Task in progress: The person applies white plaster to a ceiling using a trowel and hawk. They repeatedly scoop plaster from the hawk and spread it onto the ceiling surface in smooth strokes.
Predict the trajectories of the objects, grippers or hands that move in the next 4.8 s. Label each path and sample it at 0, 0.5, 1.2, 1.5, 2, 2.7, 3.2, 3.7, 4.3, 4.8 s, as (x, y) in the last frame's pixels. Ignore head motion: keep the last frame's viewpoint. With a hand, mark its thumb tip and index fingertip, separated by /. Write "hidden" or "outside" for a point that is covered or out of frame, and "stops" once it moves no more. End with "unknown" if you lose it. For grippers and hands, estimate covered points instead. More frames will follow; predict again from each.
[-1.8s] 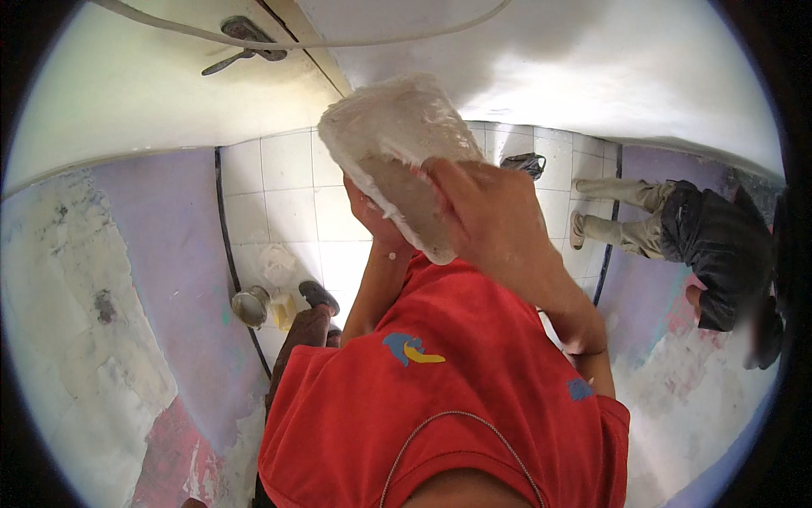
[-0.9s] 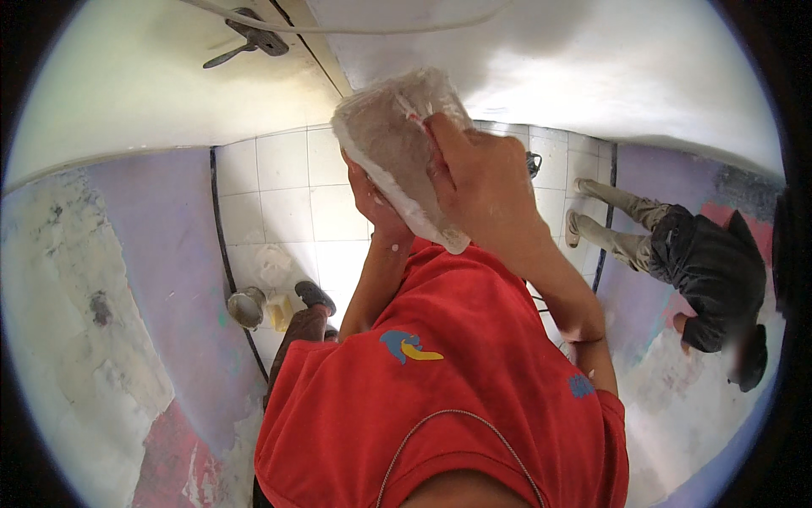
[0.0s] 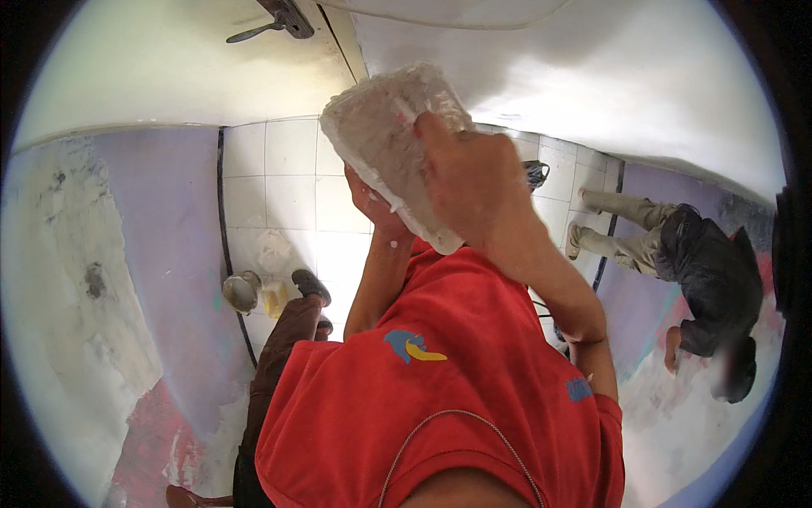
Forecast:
rectangular plastic tub of white plaster: (400, 150) (384, 151) (374, 169) (378, 164) (382, 177) (383, 190) (396, 179) (389, 176) (389, 168) (396, 163)
red putty scraper: (411, 122) (399, 138) (409, 130) (380, 161) (392, 184) (402, 183) (397, 169) (387, 178) (395, 159) (411, 160)
left hand: (341, 166)/(360, 128) (330, 170)/(345, 132) (326, 184)/(339, 146) (328, 183)/(343, 146) (332, 192)/(348, 156) (333, 201)/(350, 163) (345, 193)/(360, 159) (338, 188)/(354, 155) (335, 181)/(351, 145) (336, 174)/(356, 138)
right hand: (430, 153)/(431, 133) (403, 155)/(405, 132) (412, 147)/(415, 130) (390, 173)/(391, 151) (402, 201)/(404, 178) (412, 189)/(412, 167) (406, 183)/(408, 163) (396, 191)/(400, 167) (411, 175)/(406, 152) (414, 162)/(412, 145)

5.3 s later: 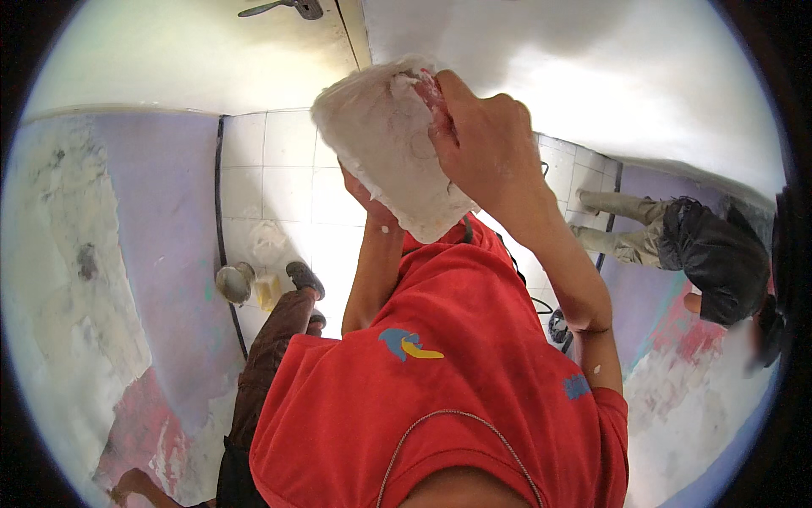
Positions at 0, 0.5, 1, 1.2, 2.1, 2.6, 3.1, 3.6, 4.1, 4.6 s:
rectangular plastic tub of white plaster: (396, 145) (406, 147) (402, 132) (402, 127) (407, 132) (400, 140) (410, 144) (409, 146) (402, 153) (394, 155)
red putty scraper: (431, 98) (439, 105) (403, 120) (418, 89) (397, 105) (437, 114) (426, 93) (404, 142) (432, 139) (435, 124)
left hand: (343, 149)/(360, 117) (349, 152)/(370, 118) (347, 142)/(365, 110) (347, 136)/(363, 104) (343, 138)/(362, 106) (348, 138)/(370, 107) (352, 143)/(373, 111) (353, 153)/(375, 122) (350, 158)/(373, 126) (342, 161)/(363, 126)
right hand: (429, 124)/(431, 105) (443, 124)/(448, 102) (418, 128)/(414, 106) (422, 111)/(418, 89) (414, 131)/(411, 109) (443, 134)/(443, 109) (431, 109)/(432, 81) (425, 162)/(421, 131) (426, 164)/(433, 138) (437, 144)/(433, 115)

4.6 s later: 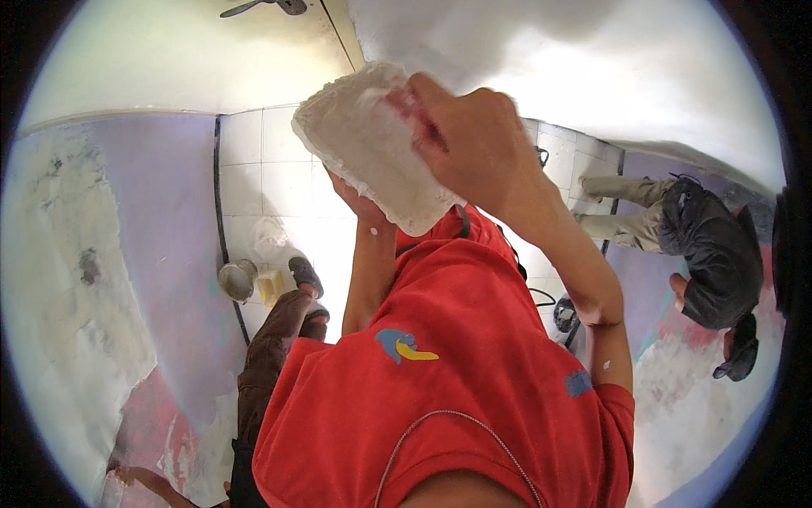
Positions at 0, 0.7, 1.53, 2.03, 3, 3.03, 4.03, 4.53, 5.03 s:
rectangular plastic tub of white plaster: (378, 145) (399, 129) (394, 117) (391, 126) (389, 145) (392, 142) (391, 118) (391, 115) (391, 109)
red putty scraper: (412, 110) (405, 92) (387, 97) (411, 94) (423, 101) (427, 98) (392, 95) (393, 87) (378, 87)
left hand: (326, 153)/(346, 117) (342, 134)/(363, 103) (341, 120)/(361, 90) (334, 133)/(357, 98) (336, 150)/(356, 117) (336, 151)/(357, 117) (332, 128)/(354, 92) (337, 128)/(354, 96) (342, 114)/(360, 85)
right hand: (415, 131)/(410, 102) (417, 111)/(416, 80) (407, 119)/(401, 96) (424, 114)/(426, 91) (424, 132)/(421, 103) (430, 127)/(428, 98) (403, 115)/(404, 92) (407, 109)/(400, 80) (405, 104)/(396, 79)

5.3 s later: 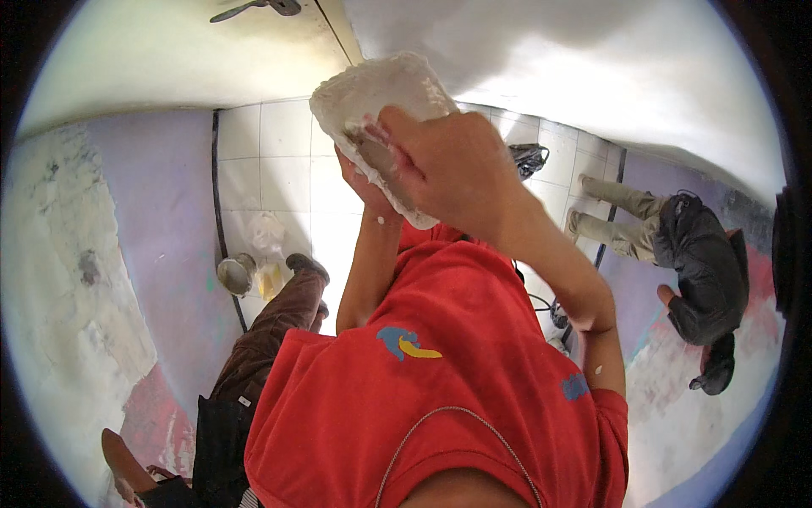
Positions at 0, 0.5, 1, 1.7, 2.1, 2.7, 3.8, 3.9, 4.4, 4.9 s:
rectangular plastic tub of white plaster: (391, 131) (382, 127) (387, 136) (385, 127) (360, 125) (375, 123) (385, 125) (377, 126) (380, 132) (397, 141)
red putty scraper: (384, 142) (365, 140) (394, 113) (392, 102) (367, 107) (385, 91) (389, 114) (408, 104) (394, 109) (417, 103)
left hand: (337, 138)/(357, 107) (334, 141)/(355, 108) (334, 143)/(355, 108) (327, 133)/(351, 97) (308, 133)/(332, 98) (317, 134)/(342, 97) (326, 129)/(348, 92) (325, 129)/(349, 94) (332, 135)/(356, 101) (337, 137)/(363, 104)
right hand: (395, 155)/(392, 122) (395, 147)/(389, 122) (405, 138)/(403, 107) (401, 117)/(404, 86) (376, 122)/(377, 94) (405, 114)/(401, 87) (399, 145)/(406, 119) (407, 121)/(418, 96) (407, 123)/(405, 94) (414, 121)/(416, 89)

